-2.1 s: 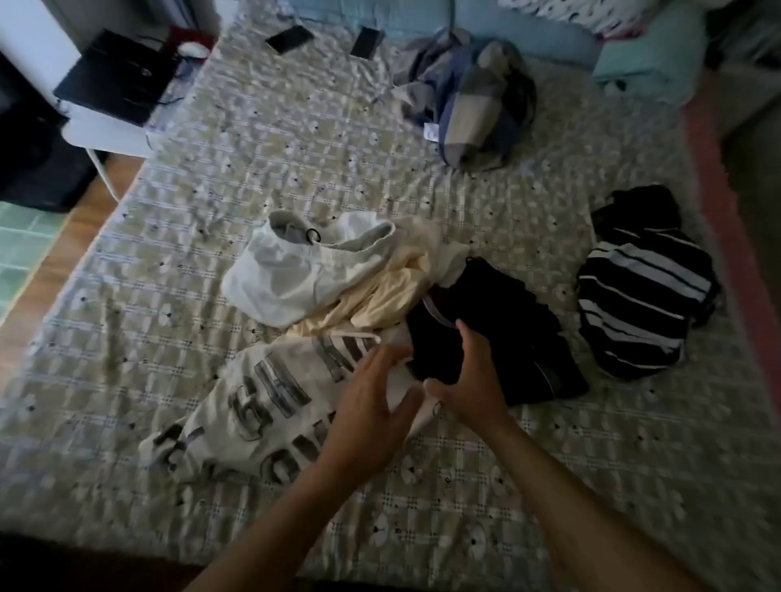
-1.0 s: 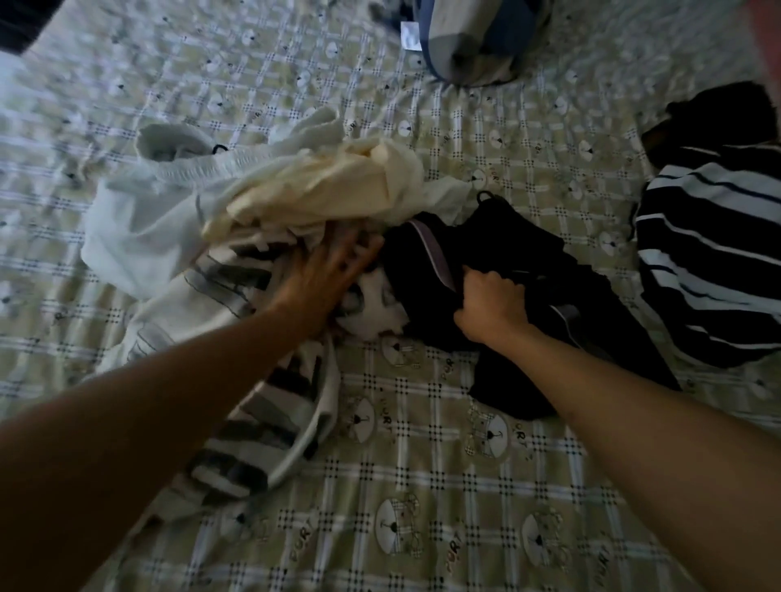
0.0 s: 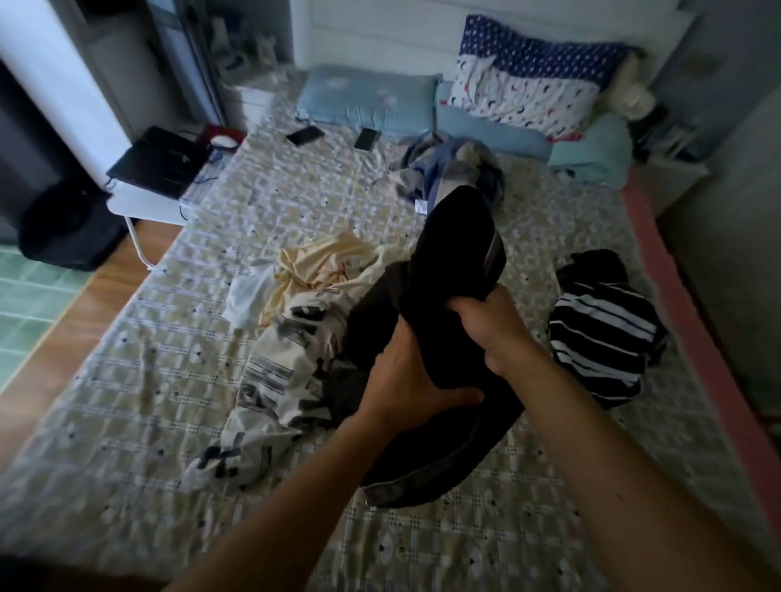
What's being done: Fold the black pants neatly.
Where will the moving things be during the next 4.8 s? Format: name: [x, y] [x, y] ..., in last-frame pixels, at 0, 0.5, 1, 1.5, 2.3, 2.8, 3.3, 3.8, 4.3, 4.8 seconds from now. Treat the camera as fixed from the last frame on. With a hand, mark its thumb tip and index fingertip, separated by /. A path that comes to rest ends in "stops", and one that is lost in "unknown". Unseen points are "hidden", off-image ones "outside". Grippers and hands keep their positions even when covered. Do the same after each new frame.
black pants with side stripe: [427, 354] [634, 373] [771, 364] outside outside [717, 242] [643, 217] [743, 20] outside [768, 265]
left hand: [486, 386]/[429, 291] [558, 276]/[537, 244] outside/[762, 151] outside outside outside unknown
right hand: [439, 297]/[440, 295] [709, 298]/[778, 162] outside outside/[778, 115] outside outside [714, 204]/[702, 169] outside unknown

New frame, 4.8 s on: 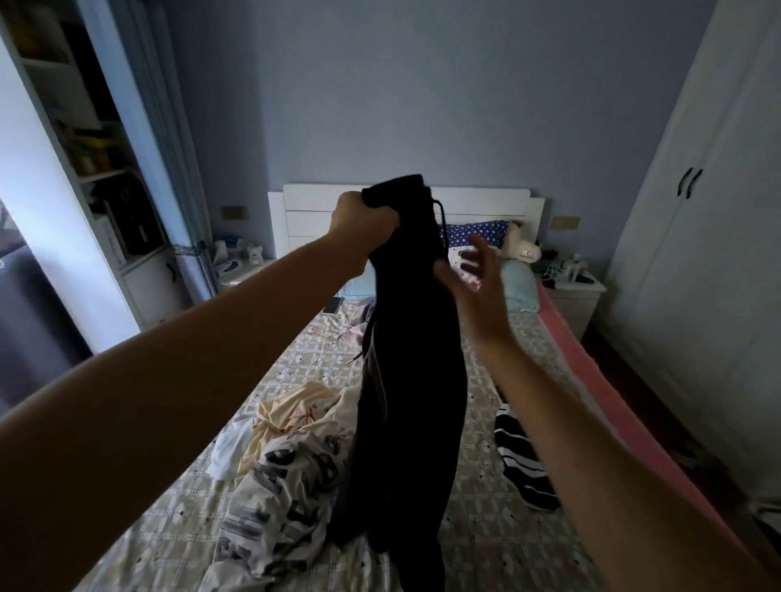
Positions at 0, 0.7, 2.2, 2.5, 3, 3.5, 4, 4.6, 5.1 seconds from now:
black pants with side stripe: [410, 372] [454, 325] [334, 583] [351, 575] [334, 557] [337, 570] [359, 569] [378, 583] [351, 589]
left hand: [398, 226]/[395, 213] [347, 299]/[341, 289] [394, 568]/[386, 521] [382, 547]/[379, 544] [412, 577]/[408, 550] outside/[423, 586] [426, 578]/[422, 545] [403, 518]/[397, 488] [360, 510]/[360, 498]
right hand: [436, 263]/[458, 241] [516, 323]/[523, 317] [463, 586]/[463, 524] [468, 544]/[462, 534] [454, 487]/[478, 474] [502, 525]/[521, 521] [529, 565]/[566, 559] [525, 536]/[535, 523] [439, 490]/[446, 485]

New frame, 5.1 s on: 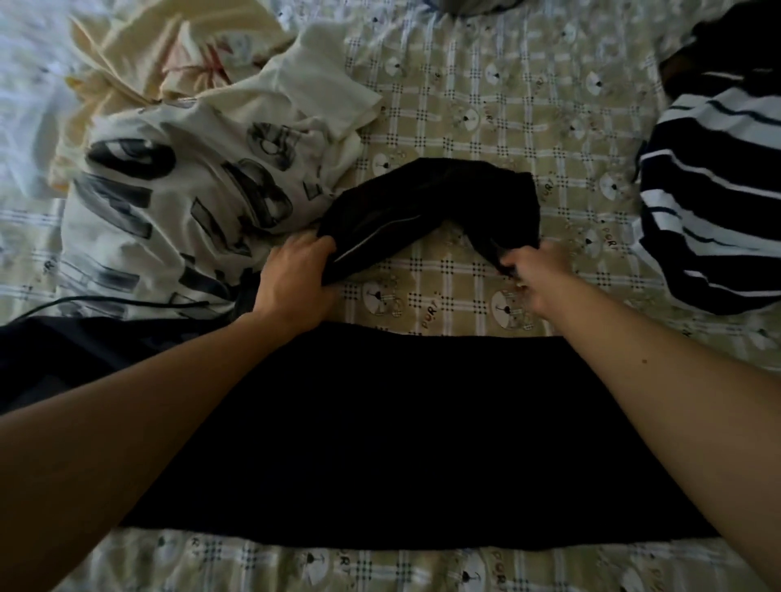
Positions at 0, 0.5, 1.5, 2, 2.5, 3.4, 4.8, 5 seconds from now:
black pants with side stripe: [311, 403] [324, 409] [394, 428] [361, 430] [306, 451] [284, 435] [356, 437] [354, 428]
left hand: [332, 283]/[333, 261] [358, 354]/[338, 330] [352, 516]/[363, 480] [263, 511]/[279, 416] [187, 427]/[183, 371] [257, 474]/[261, 414] unknown
right hand: [498, 260]/[511, 250] [563, 264]/[602, 233] [752, 386]/[693, 351] unknown

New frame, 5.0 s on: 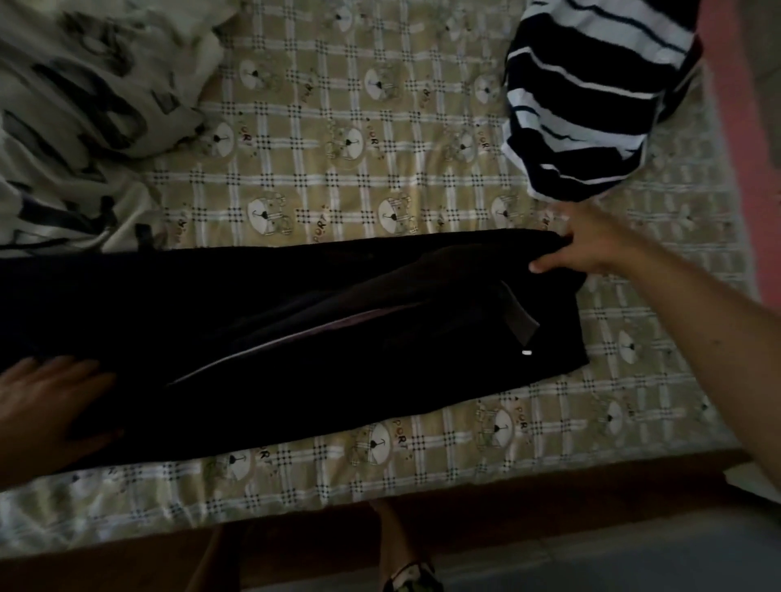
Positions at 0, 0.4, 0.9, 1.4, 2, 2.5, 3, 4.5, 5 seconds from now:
black pants with side stripe: [256, 342] [299, 329] [359, 333] [371, 343] [399, 343] [397, 355] [393, 359] [241, 356] [209, 360]
left hand: [119, 473]/[107, 414] [315, 391]/[344, 357] [418, 268]/[412, 245] [465, 278]/[444, 247] [495, 234]/[482, 243] [488, 240]/[464, 234] [491, 253]/[479, 247] [329, 271]/[378, 284] [275, 332]/[268, 306]
right hand: [526, 273]/[549, 212] [525, 327]/[538, 312] [525, 336]/[558, 330] [522, 346]/[552, 334] [567, 371]/[583, 384] [559, 350]/[562, 369] [568, 415]/[576, 417] [362, 341]/[356, 287] [370, 341]/[385, 292]

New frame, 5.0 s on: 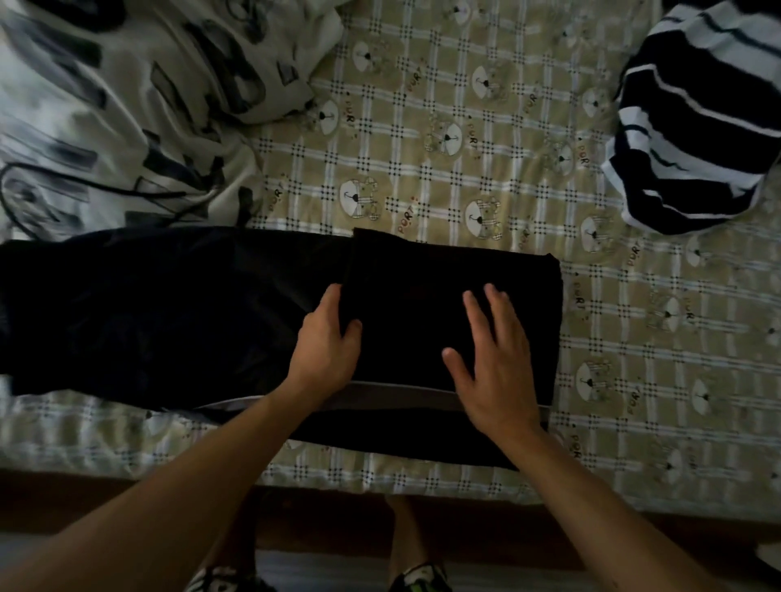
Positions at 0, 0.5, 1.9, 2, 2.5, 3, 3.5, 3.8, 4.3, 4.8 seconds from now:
black pants with side stripe: [293, 330] [318, 341] [325, 342] [325, 342] [333, 341] [333, 338] [259, 349] [232, 345] [251, 344] [243, 345]
left hand: [356, 314]/[352, 288] [347, 353]/[339, 297] [223, 303]/[210, 294] [215, 300]/[182, 271] [310, 316]/[304, 262] [367, 433]/[369, 336] [216, 224]/[277, 245] [190, 272]/[155, 226] [269, 286]/[286, 248] [203, 346]/[177, 303]
right hand: [449, 341]/[471, 295] [479, 339]/[536, 306] [314, 324]/[333, 273] [337, 328]/[362, 274] [366, 341]/[384, 293] [410, 333]/[455, 295] [245, 371]/[268, 266] [146, 385]/[168, 335] [218, 404]/[248, 352] [279, 358]/[314, 311]

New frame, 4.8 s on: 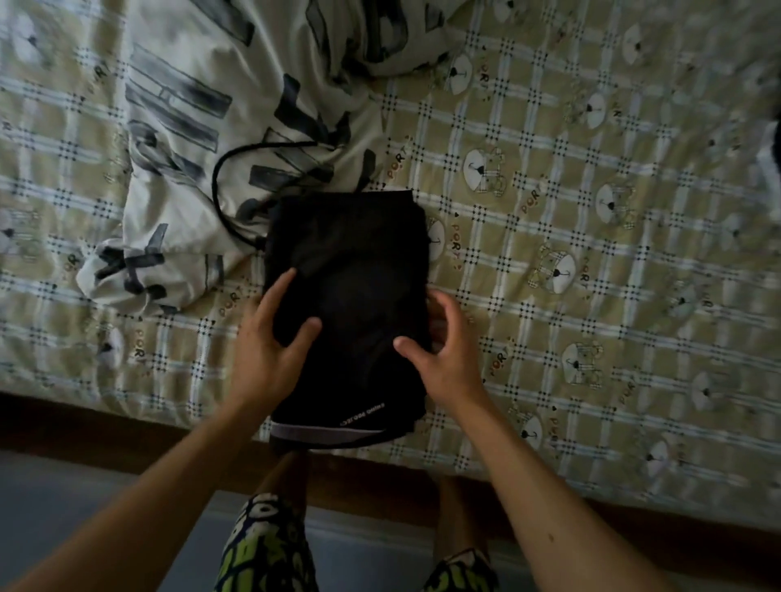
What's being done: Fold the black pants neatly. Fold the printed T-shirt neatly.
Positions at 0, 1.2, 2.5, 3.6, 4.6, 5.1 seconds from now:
black pants with side stripe: [348, 317] [715, 390] [716, 355] stops
left hand: [320, 316]/[294, 268] [569, 289]/[572, 242] [454, 182]/[451, 130] unknown
right hand: [394, 335]/[427, 289] [623, 373]/[687, 334] [563, 311]/[614, 264] unknown

